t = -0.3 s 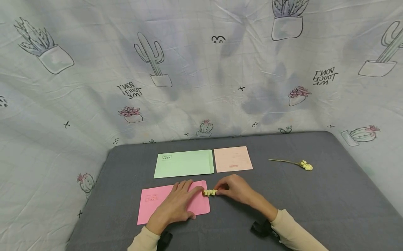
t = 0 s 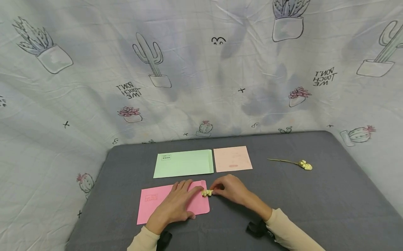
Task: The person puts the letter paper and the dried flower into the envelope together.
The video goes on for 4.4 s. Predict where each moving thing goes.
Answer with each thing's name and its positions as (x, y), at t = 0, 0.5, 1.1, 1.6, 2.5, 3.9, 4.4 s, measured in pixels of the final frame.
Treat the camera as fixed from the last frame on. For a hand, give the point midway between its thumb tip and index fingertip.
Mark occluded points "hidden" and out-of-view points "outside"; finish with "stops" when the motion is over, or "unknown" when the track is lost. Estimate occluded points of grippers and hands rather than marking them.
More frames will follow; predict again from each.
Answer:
left hand: (197, 204) (197, 204) (198, 206) (198, 206) (199, 206) (204, 200) (206, 168)
right hand: (209, 193) (208, 192) (207, 194) (206, 196) (204, 196) (220, 162) (214, 155)

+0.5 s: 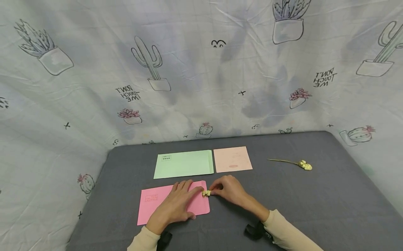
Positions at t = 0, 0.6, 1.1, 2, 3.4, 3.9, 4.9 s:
light green envelope: (184, 164) (184, 164) (184, 164) (184, 164) (184, 164) (184, 164) (183, 155)
left hand: (197, 205) (198, 207) (198, 207) (200, 207) (204, 200) (206, 169) (203, 156)
right hand: (208, 193) (207, 195) (206, 196) (204, 197) (221, 163) (214, 156) (204, 152)

